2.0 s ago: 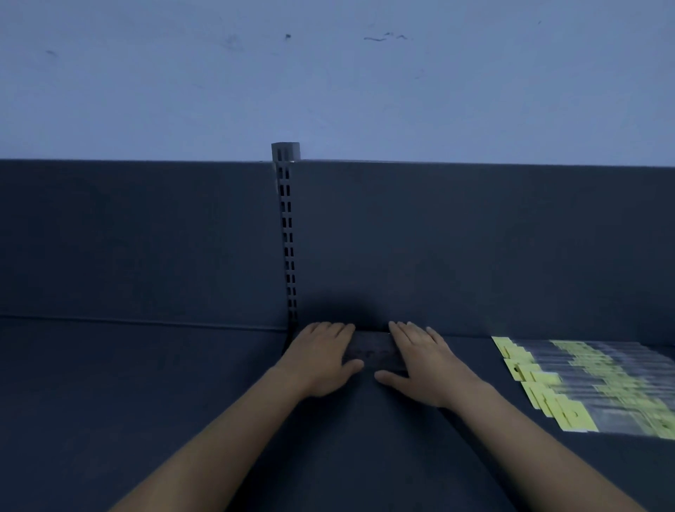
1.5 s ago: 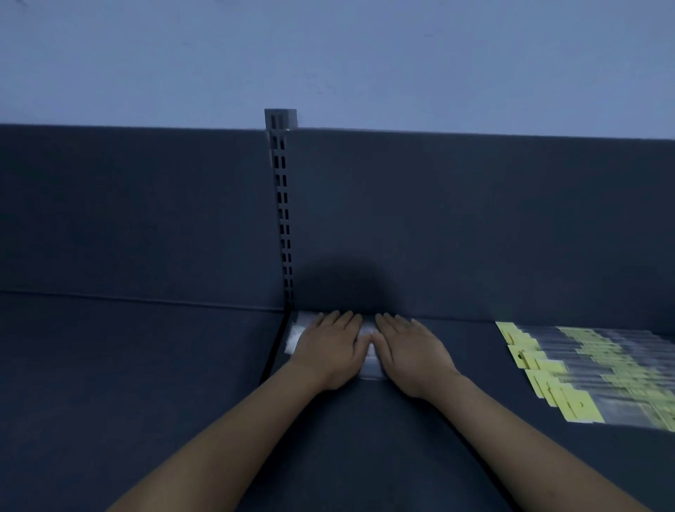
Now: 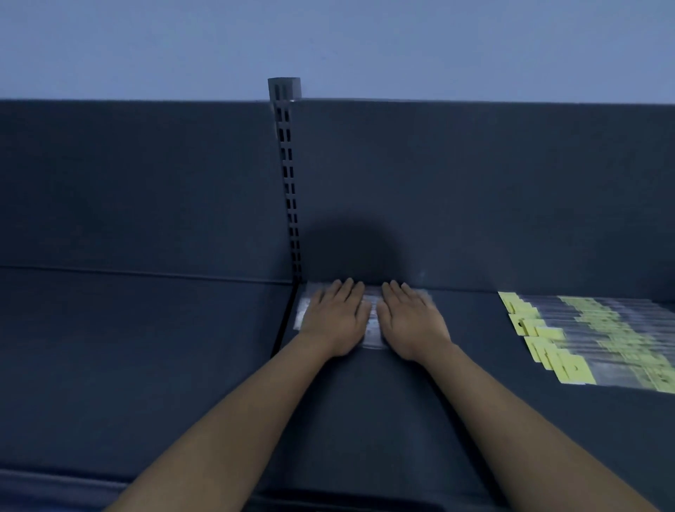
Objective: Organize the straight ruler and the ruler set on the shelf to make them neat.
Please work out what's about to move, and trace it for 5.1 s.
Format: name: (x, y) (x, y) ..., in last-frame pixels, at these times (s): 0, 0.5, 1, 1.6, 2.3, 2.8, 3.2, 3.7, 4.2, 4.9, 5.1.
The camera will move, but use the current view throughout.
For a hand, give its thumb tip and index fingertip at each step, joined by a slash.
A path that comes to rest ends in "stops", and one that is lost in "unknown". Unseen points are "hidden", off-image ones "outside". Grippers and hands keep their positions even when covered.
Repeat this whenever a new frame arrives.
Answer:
stack of clear-wrapped rulers with red and blue markings: (368, 317) (367, 321) (367, 323) (366, 328) (369, 340) (368, 341) (368, 339) (372, 339) (373, 341) (372, 341) (367, 340)
left hand: (366, 302)/(359, 280) (367, 319)/(356, 289) (354, 330)/(329, 297) (336, 342)/(319, 308) (322, 390)/(319, 339) (338, 347)/(323, 310) (331, 357)/(317, 302) (314, 309)/(306, 300) (309, 271)/(311, 280) (332, 288)/(312, 268) (344, 327)/(326, 295)
right hand: (381, 302)/(387, 281) (381, 313)/(389, 288) (396, 327)/(406, 299) (403, 345)/(416, 311) (413, 396)/(418, 341) (403, 356)/(416, 322) (414, 372)/(428, 304) (446, 316)/(426, 310) (442, 274)/(424, 284) (395, 300)/(421, 282) (383, 336)/(401, 300)

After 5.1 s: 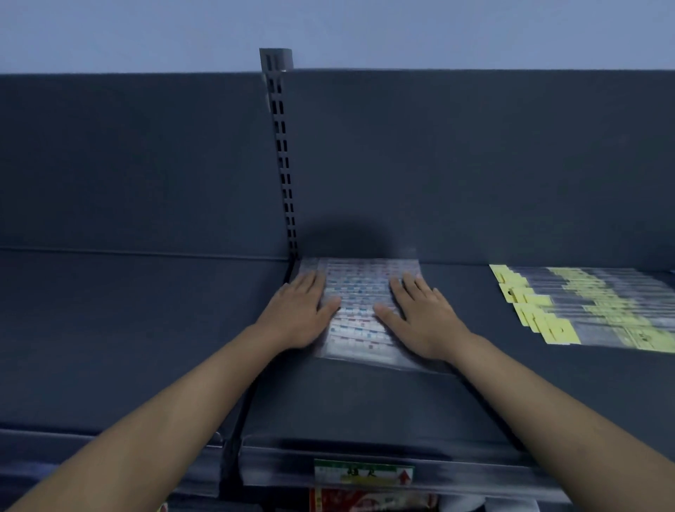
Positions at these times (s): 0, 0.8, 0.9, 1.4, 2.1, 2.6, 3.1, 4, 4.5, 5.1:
stack of clear-wrapped rulers with red and blue markings: (363, 314) (363, 315) (363, 315) (362, 315) (361, 308) (360, 308) (341, 312) stops
stack of clear rulers with yellow labels: (597, 306) (597, 306) (597, 306) (597, 306) (597, 306) (597, 306) (597, 306) (604, 308) (577, 310) (571, 304)
left hand: (340, 296)/(322, 268) (333, 321)/(320, 282) (340, 341)/(327, 290) (335, 346)/(326, 291) (337, 349)/(331, 300) (347, 345)/(340, 298) (546, 378)/(476, 311) (625, 341)/(568, 278) (598, 343)/(531, 266) (579, 326)/(531, 283)
right hand: (377, 303)/(394, 271) (394, 319)/(404, 280) (393, 349)/(397, 292) (398, 346)/(400, 298) (395, 347)/(393, 304) (431, 369)/(443, 321) (657, 429)/(636, 376) outside outside/(645, 256) (670, 329)/(623, 280)

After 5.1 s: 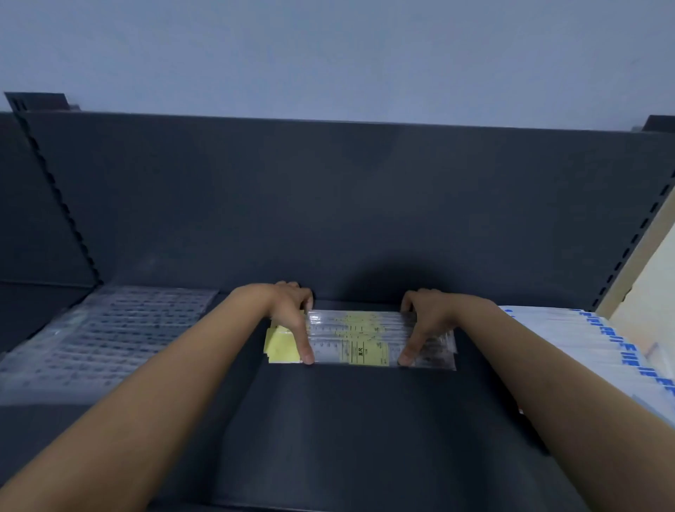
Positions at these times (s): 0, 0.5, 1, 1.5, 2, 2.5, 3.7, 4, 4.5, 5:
stack of clear rulers with yellow labels: (364, 338) (363, 336) (362, 331) (359, 316) (354, 317) (357, 332) (354, 318) (352, 315) stops
left hand: (312, 360)/(309, 316) (306, 361)/(300, 333) (317, 354)/(310, 323) (322, 334)/(312, 307) (289, 274)/(293, 293) (289, 266)/(295, 288) (315, 326)/(313, 301) (309, 326)/(304, 291) (311, 321)/(310, 294) (340, 317)/(336, 286)
right hand: (400, 364)/(399, 314) (410, 360)/(405, 326) (420, 344)/(418, 320) (417, 316)/(418, 297) (414, 296)/(410, 294) (416, 294)/(412, 295) (378, 332)/(386, 299) (392, 318)/(397, 284) (385, 310)/(387, 297) (364, 320)/(363, 295)

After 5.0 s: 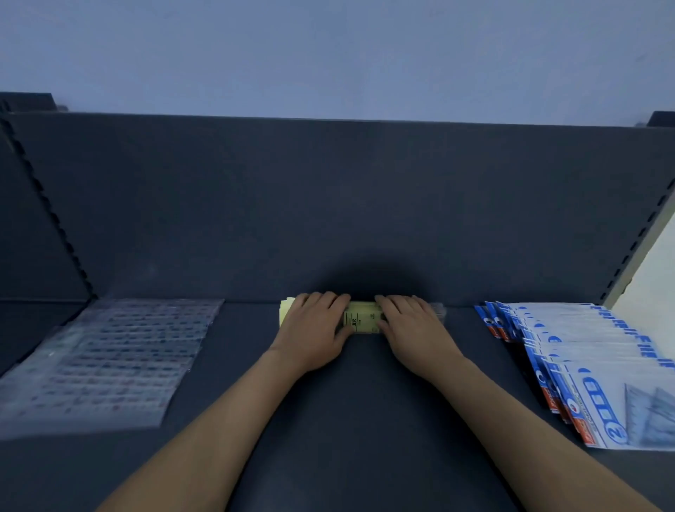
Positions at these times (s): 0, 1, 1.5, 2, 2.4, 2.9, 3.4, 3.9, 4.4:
stack of clear rulers with yellow labels: (362, 317) (362, 317) (362, 320) (363, 324) (361, 325) (361, 326) (363, 330) (363, 340) (365, 348)
left hand: (357, 322)/(350, 290) (357, 322)/(352, 294) (358, 325)/(351, 306) (353, 317)/(344, 300) (348, 327)/(345, 301) (343, 339)/(344, 305) (339, 346)/(338, 314) (341, 346)/(330, 313) (342, 349)/(326, 312)
right hand: (381, 324)/(378, 298) (366, 316)/(374, 296) (370, 318)/(375, 302) (376, 316)/(380, 298) (376, 324)/(376, 303) (383, 327)/(383, 304) (383, 343)/(382, 310) (383, 340)/(387, 308) (382, 345)/(389, 308)

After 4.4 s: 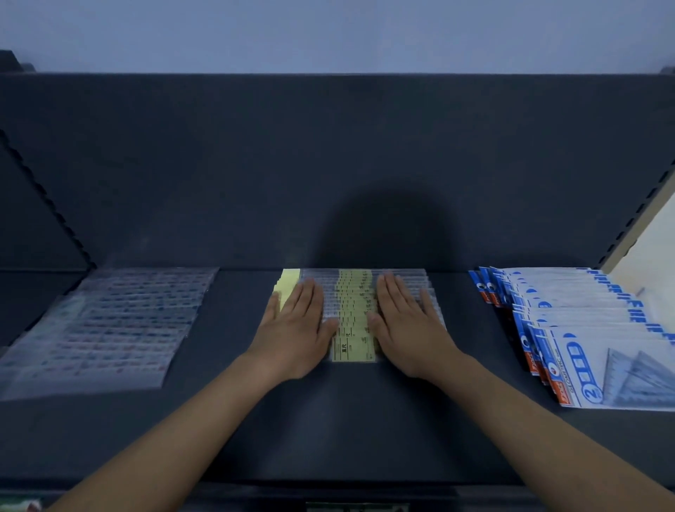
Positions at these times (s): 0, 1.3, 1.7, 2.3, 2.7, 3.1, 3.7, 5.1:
left hand: (333, 316)/(318, 280) (276, 285)/(273, 280) (272, 248)/(281, 259) (274, 245)/(285, 254) (277, 248)/(284, 256) (302, 308)/(283, 313) (323, 356)/(309, 304) (315, 347)/(325, 329)
right hand: (371, 311)/(381, 275) (446, 290)/(445, 290) (434, 265)/(414, 279) (421, 259)/(414, 258) (419, 267)/(416, 261) (404, 309)/(440, 288) (396, 349)/(406, 306) (377, 348)/(380, 340)

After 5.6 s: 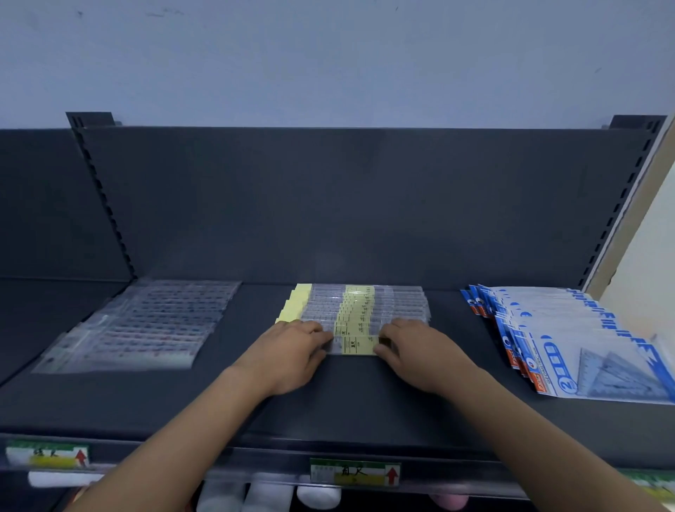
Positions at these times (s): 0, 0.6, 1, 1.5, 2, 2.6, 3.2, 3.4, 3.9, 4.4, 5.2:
left hand: (325, 344)/(335, 329) (328, 304)/(304, 313) (305, 267)/(294, 271) (322, 344)/(315, 295) (327, 344)/(331, 343) (312, 351)/(312, 351) (334, 347)/(332, 329) (336, 344)/(327, 331) (338, 333)/(335, 316) (320, 343)/(326, 344) (359, 330)/(354, 315)
right hand: (374, 340)/(379, 335) (398, 295)/(416, 298) (411, 284)/(406, 292) (404, 321)/(423, 298) (370, 356)/(373, 338) (374, 348)/(377, 343) (382, 361)/(385, 350) (380, 362)/(381, 340) (383, 334)/(378, 325) (372, 346)/(374, 323) (409, 329)/(414, 311)

